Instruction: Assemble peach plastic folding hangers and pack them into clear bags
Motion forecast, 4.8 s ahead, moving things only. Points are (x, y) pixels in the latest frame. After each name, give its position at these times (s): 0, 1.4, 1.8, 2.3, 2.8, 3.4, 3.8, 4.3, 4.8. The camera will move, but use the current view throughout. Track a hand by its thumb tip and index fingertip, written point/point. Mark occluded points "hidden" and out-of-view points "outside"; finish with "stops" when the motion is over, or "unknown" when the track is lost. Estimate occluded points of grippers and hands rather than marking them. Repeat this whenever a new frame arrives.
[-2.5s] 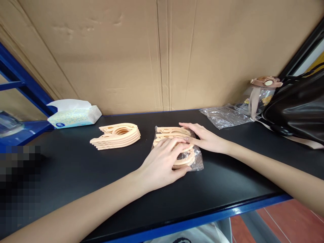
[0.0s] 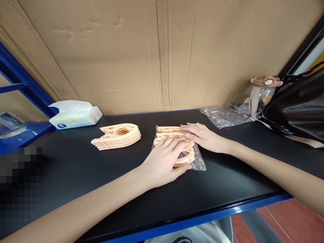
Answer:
clear bag packed with peach hangers: (179, 147) (171, 117) (168, 119) stops
clear plastic bag: (226, 116) (227, 113) (231, 144) (206, 163) (203, 160) (203, 158) (201, 157) (198, 161) (197, 171)
left hand: (190, 166)/(192, 145) (181, 143)/(183, 128) (173, 157)/(174, 142) (166, 149)/(170, 145) (162, 141)/(167, 141) (161, 142)/(160, 144) (154, 140)/(156, 144) (149, 139)/(155, 139) (163, 168)/(165, 148)
right hand: (186, 136)/(178, 130) (208, 122)/(212, 118) (205, 136)/(218, 145) (195, 211)/(189, 183) (189, 194)/(182, 191) (191, 182)/(197, 186) (193, 182)/(199, 187) (187, 197)/(193, 196) (204, 132)/(206, 136)

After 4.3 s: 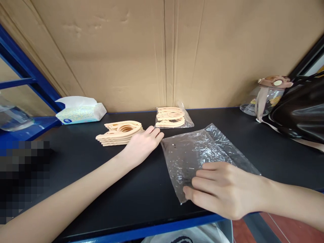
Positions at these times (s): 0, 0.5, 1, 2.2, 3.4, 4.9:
clear plastic bag: (205, 161) (202, 171) (194, 167) (186, 162) (181, 161) (181, 163)
peach folding hanger: (123, 128) (123, 128) (123, 128) (123, 128) (122, 128) (179, 142)
left hand: (153, 137)/(159, 137) (167, 166)/(169, 146) (164, 176)/(165, 144) (153, 190)/(156, 137) (123, 132)/(123, 119) (173, 162)/(168, 127)
right hand: (192, 196)/(197, 195) (209, 131)/(211, 136) (200, 147)/(214, 152) (200, 175)/(182, 138) (210, 167)/(195, 140) (196, 138)/(188, 126)

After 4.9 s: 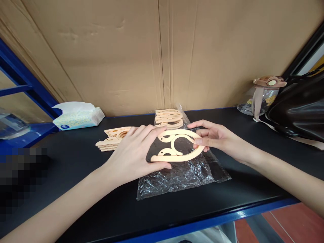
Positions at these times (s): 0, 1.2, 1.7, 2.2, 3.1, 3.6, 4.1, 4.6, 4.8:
clear plastic bag: (180, 169) (180, 169) (186, 167) (187, 167) (187, 168) (187, 168) (184, 167) stops
peach folding hanger: (178, 145) (193, 137) (215, 132) (216, 140) (199, 145) (184, 147) (179, 148) (173, 148) (171, 148)
left hand: (172, 165)/(166, 131) (169, 158)/(169, 127) (161, 154)/(161, 136) (162, 153)/(162, 137) (164, 156)/(162, 138) (166, 160)/(164, 139) stops
right hand: (194, 141)/(187, 129) (197, 151)/(189, 120) (219, 144)/(204, 111) (221, 150)/(203, 123) (212, 155)/(198, 130) (200, 154)/(189, 133) (194, 153)/(186, 134) (189, 149)/(184, 132) (189, 145)/(182, 132)

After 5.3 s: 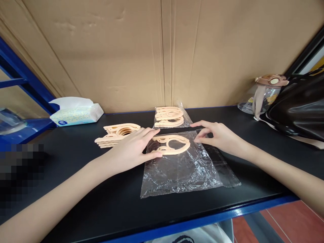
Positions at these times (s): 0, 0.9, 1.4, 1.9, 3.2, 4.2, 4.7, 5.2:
clear plastic bag: (185, 163) (184, 163) (183, 163) (183, 163) (186, 172) stops
peach folding hanger: (122, 130) (122, 130) (122, 130) (122, 130) (179, 150) (185, 145) stops
left hand: (163, 154)/(161, 131) (162, 154)/(162, 134) (161, 150)/(159, 130) (129, 138)/(129, 117) (174, 167)/(177, 131) (172, 156)/(170, 129) (173, 162)/(171, 132) (173, 161)/(171, 133)
right hand: (196, 139)/(189, 129) (197, 145)/(185, 129) (199, 137)/(189, 127) (201, 134)/(193, 130) (194, 150)/(203, 156) (192, 166)/(184, 136) (192, 165)/(182, 143) (192, 165)/(180, 140)

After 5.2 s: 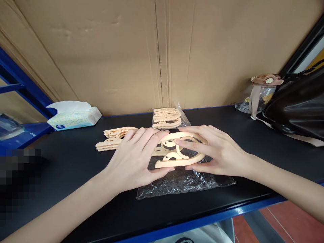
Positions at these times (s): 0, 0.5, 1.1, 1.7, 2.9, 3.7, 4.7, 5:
clear plastic bag: (181, 174) (181, 174) (181, 164) (180, 164) (182, 166) (180, 165) (180, 163) (180, 162)
peach folding hanger: (181, 149) (191, 140) (217, 153) (200, 163) (173, 171) (169, 170) (167, 167) (167, 168)
left hand: (169, 163)/(167, 135) (170, 161)/(167, 126) (154, 160)/(164, 161) (151, 164)/(163, 157) (159, 190)/(169, 155) (160, 189)/(170, 154) (159, 185)/(169, 152) (158, 184)/(168, 152)
right hand: (188, 166)/(176, 142) (197, 154)/(186, 119) (228, 160)/(200, 134) (216, 173)/(190, 136) (196, 172)/(178, 140) (192, 170)/(176, 141) (192, 148)/(186, 125) (193, 149)/(187, 124)

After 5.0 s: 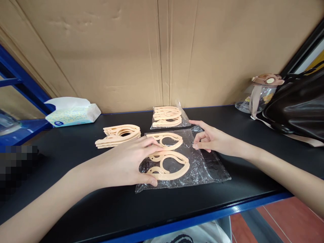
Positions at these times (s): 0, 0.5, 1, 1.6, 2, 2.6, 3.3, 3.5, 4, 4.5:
clear plastic bag: (180, 160) (180, 161) (180, 161) (180, 161) (180, 161) (180, 161) (180, 161) (182, 162) (188, 168) (189, 169)
peach folding hanger: (122, 131) (122, 131) (122, 131) (166, 138) (183, 150) (207, 129) (208, 142) (211, 142) (216, 140) (198, 145)
left hand: (159, 182)/(168, 149) (143, 147)/(145, 122) (115, 141)/(116, 124) (161, 153)/(156, 125) (178, 166)/(172, 137) (157, 142)/(165, 123) (144, 137)/(156, 138) (145, 137)/(157, 139) (144, 140)/(160, 142) (147, 140)/(160, 143)
right hand: (194, 147)/(188, 123) (195, 136)/(192, 116) (195, 136)/(190, 118) (192, 145)/(187, 121) (188, 172)/(179, 137) (209, 143)/(198, 111) (214, 154)/(196, 127) (216, 154)/(198, 124) (221, 153)/(202, 122) (204, 159)/(189, 121)

